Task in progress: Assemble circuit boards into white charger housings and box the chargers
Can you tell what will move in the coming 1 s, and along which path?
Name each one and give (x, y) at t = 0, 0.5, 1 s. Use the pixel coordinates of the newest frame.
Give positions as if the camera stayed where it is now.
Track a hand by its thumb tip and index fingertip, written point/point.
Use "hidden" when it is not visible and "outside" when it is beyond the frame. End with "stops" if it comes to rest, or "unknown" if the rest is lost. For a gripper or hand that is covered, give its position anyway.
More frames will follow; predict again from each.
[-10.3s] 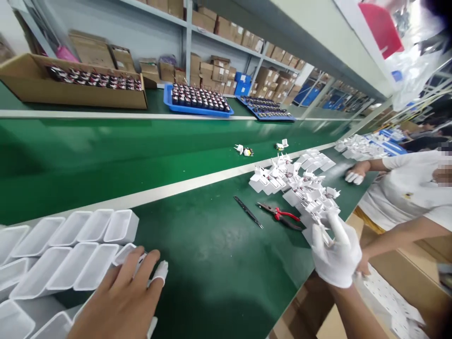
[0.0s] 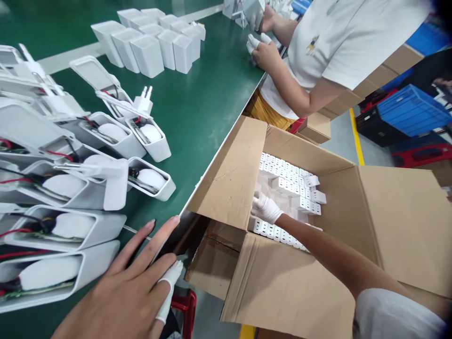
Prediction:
right hand: (246, 206)/(246, 197) (315, 215)/(307, 189) unknown

